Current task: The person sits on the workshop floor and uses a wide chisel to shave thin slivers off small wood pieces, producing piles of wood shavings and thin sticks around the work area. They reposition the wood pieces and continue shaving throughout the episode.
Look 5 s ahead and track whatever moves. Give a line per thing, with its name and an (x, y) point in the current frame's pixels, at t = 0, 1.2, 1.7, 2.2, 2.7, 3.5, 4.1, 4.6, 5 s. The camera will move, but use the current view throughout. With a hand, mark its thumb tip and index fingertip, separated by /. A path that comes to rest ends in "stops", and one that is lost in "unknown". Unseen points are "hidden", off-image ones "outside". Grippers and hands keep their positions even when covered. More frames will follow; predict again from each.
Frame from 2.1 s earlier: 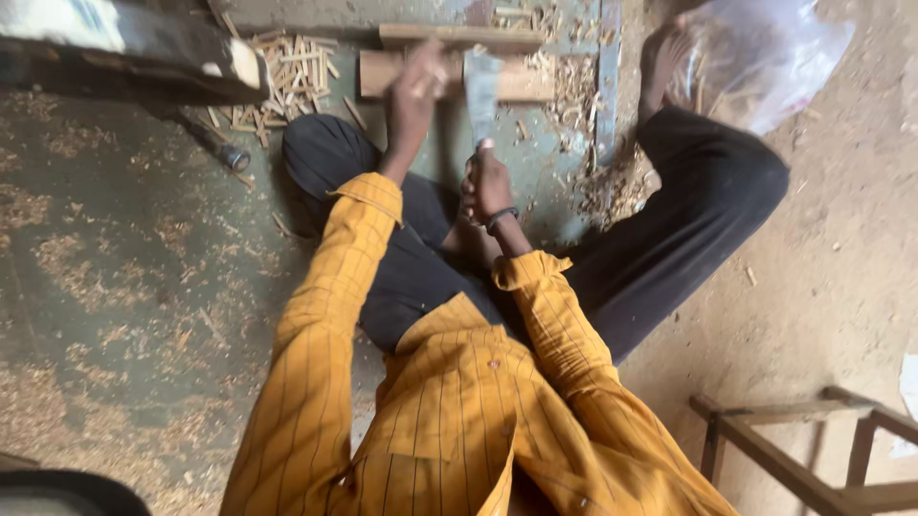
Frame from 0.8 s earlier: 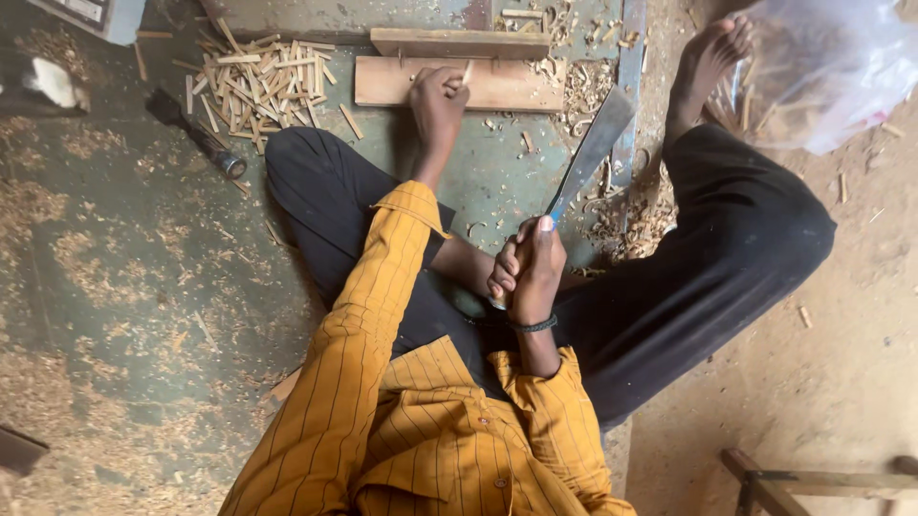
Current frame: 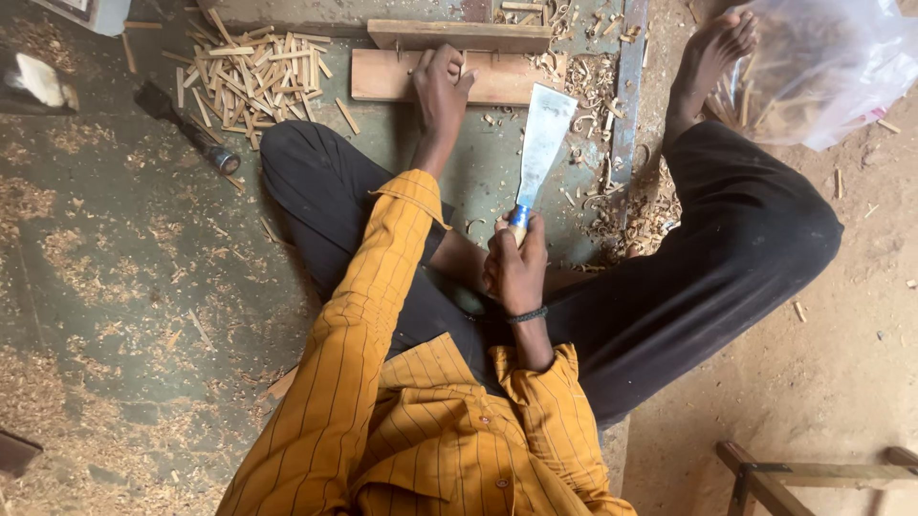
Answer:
wide metal chisel with blue collar: (534, 175) (470, 125) (463, 157) (486, 159) (497, 166) (469, 159) (484, 133) (472, 120) (525, 177)
left hand: (477, 66)/(462, 57) (484, 115)/(475, 73) (474, 161)/(465, 116) (462, 64)/(448, 69) (478, 62)/(472, 55) (475, 162)/(475, 127) (482, 125)/(491, 101) (472, 120)/(481, 95) (479, 78)/(465, 63)
right hand: (502, 222)/(508, 221) (468, 149)/(479, 170) (463, 184)/(469, 196) (488, 193)/(488, 218) (496, 202)/(495, 222) (468, 179)/(476, 200) (478, 149)/(476, 179) (468, 137)/(466, 170) (519, 212)/(497, 237)

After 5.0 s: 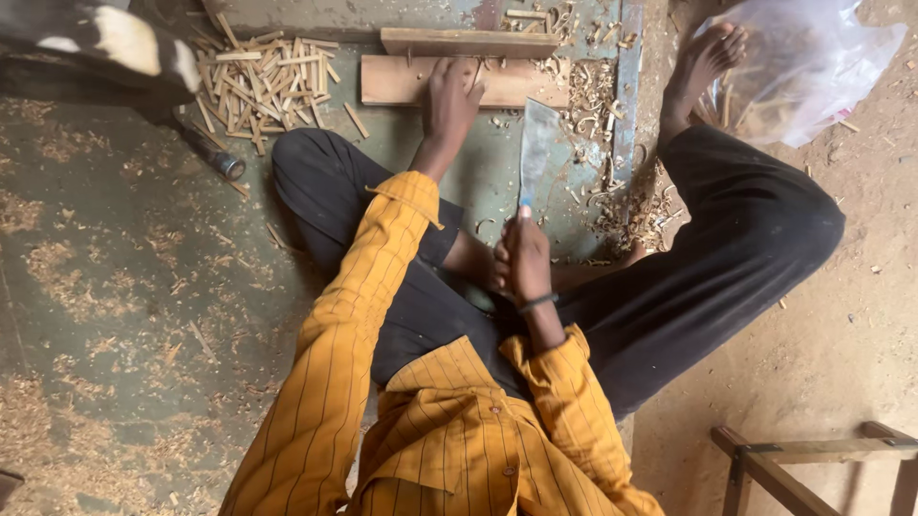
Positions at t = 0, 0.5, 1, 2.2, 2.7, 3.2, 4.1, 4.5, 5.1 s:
wide metal chisel with blue collar: (532, 175) (625, 172) (684, 205) (665, 193) (668, 203) (649, 218) (605, 192) (490, 186) (475, 173)
small thin wood stick: (478, 75) (383, 108) hidden hidden hidden hidden hidden hidden hidden
left hand: (481, 81)/(467, 67) (389, 115)/(380, 85) (436, 105)/(407, 77) (443, 120)/(436, 91) unknown
right hand: (528, 208)/(505, 234) (577, 233)/(581, 246) (633, 254)/(626, 262) (618, 250)/(613, 262) (621, 259)/(616, 270) (614, 270)/(605, 275) (568, 246)/(571, 226) (494, 227)/(496, 218) (478, 208)/(485, 199)

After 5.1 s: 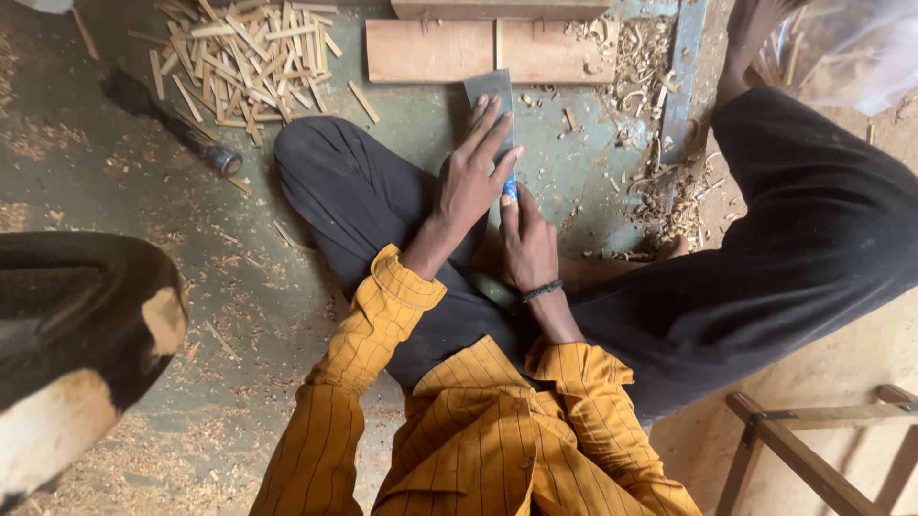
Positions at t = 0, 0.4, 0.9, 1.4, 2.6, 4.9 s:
wide metal chisel with blue collar: (502, 151) (501, 147) (496, 107) (569, 167) (497, 148) (586, 214)
left hand: (516, 151)/(506, 116) (512, 144)/(502, 110) (495, 102)/(502, 67) (498, 41)/(490, 31) (511, 142)/(503, 102) unknown
right hand: (507, 194)/(512, 180) (502, 190)/(506, 182) (496, 153)/(488, 165) (558, 209)/(533, 225) (498, 189)/(503, 196) (560, 264)/(563, 264)

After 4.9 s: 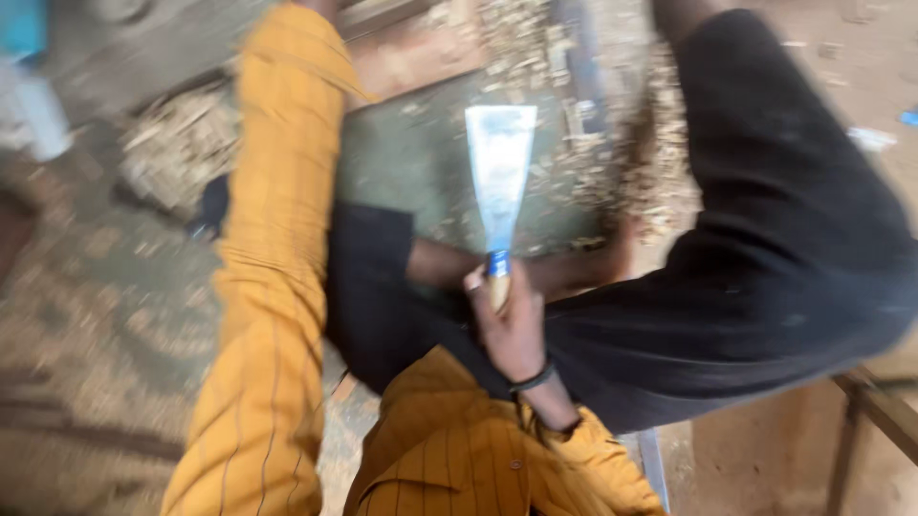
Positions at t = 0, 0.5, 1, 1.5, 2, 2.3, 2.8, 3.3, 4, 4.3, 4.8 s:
wide metal chisel with blue collar: (499, 212) (485, 210) (485, 210) (476, 200) (469, 203) (475, 198) (420, 157) (429, 143) (456, 157) (475, 161) (448, 164)
small thin wood stick: hidden hidden hidden (425, 79) (376, 48) (386, 51) (369, 57) (369, 57) (369, 57) (366, 57) (361, 61)
right hand: (474, 275)/(484, 272) (465, 269)/(471, 269) (468, 271)/(466, 272) (478, 263)/(467, 264) (467, 261)/(469, 263) (471, 255)/(478, 239) (433, 198)/(440, 200) (433, 178)/(452, 195) (468, 197)/(460, 222) (483, 203)/(472, 228) (456, 206)/(459, 227)

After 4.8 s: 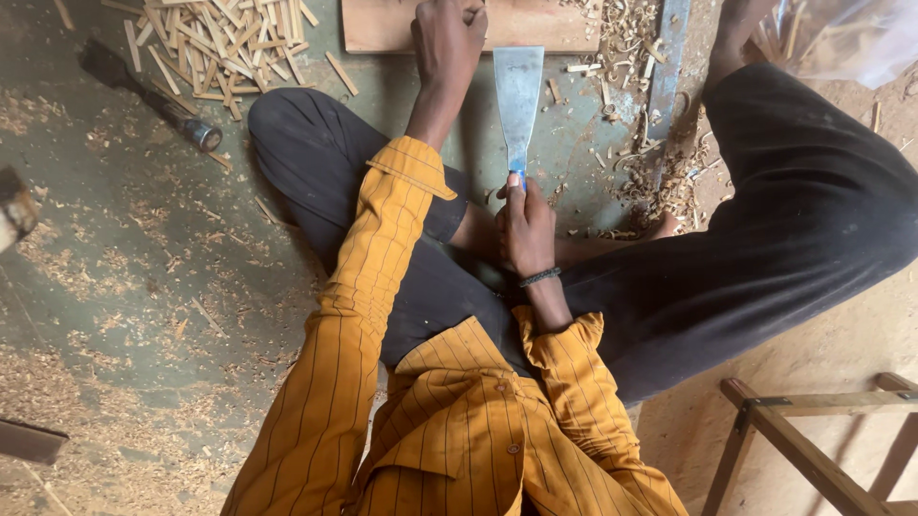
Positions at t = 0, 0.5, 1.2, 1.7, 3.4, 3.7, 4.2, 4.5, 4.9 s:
wide metal chisel with blue collar: (516, 136) (496, 132) (489, 88) (546, 139) (524, 180) (532, 172) (541, 171) stops
small thin wood stick: hidden hidden hidden hidden outside (474, 4) (488, 2) stops
left hand: (484, 8)/(474, 17) (458, 20)/(456, 18) (493, 85)/(496, 56) (482, 31)/(471, 16) outside (469, 13)/(461, 3) (484, 22)/(472, 29) (503, 20)/(486, 11) (500, 10)/outside
right hand: (515, 176)/(503, 199) (499, 173)/(490, 183) (488, 127)/(491, 146) (548, 181)/(519, 210) (518, 219)/(500, 239) (523, 210)/(506, 232) (535, 204)/(517, 229) stops

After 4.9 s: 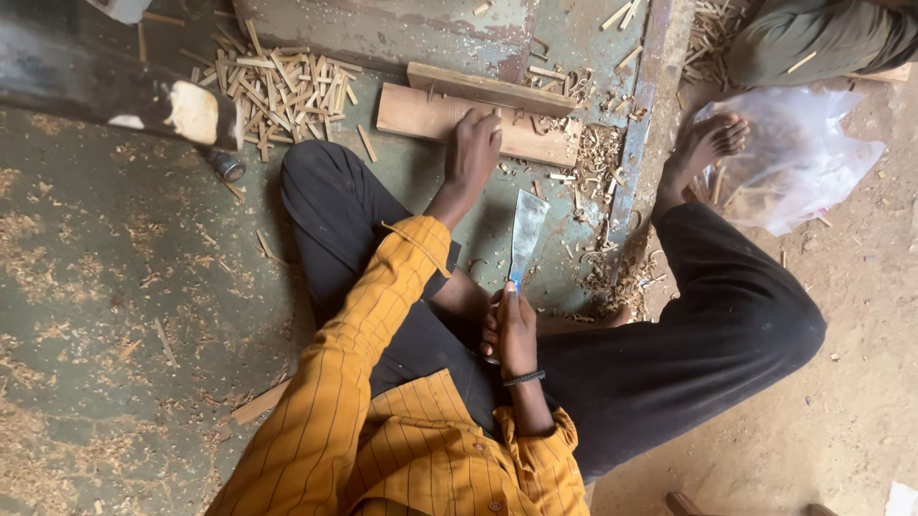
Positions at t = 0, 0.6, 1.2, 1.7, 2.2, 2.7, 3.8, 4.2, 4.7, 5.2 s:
wide metal chisel with blue collar: (521, 258) (511, 245) (485, 200) (485, 181) (514, 208) (516, 219) (482, 183) (525, 192) (563, 255) (529, 252)
small thin wood stick: (496, 122) (491, 127) (493, 123) (493, 123) (493, 123) (491, 117) (495, 125) (495, 125) (418, 117) hidden
left hand: (502, 131)/(500, 116) (490, 112)/(492, 105) (495, 198)/(490, 170) (502, 169)/(502, 142) (478, 135)/(479, 124) (492, 120)/(489, 120) (489, 177)/(490, 163) (467, 158)/(470, 144) (421, 123)/(420, 114) (443, 145)/(427, 110)
right hand: (512, 284)/(495, 302) (505, 279)/(495, 289) (485, 233)/(476, 256) (480, 204)/(482, 224) (513, 238)/(484, 260) (513, 249)/(493, 273) (482, 201)/(476, 230) (516, 220)/(493, 243) (554, 285)/(522, 304) (524, 286)/(498, 309)

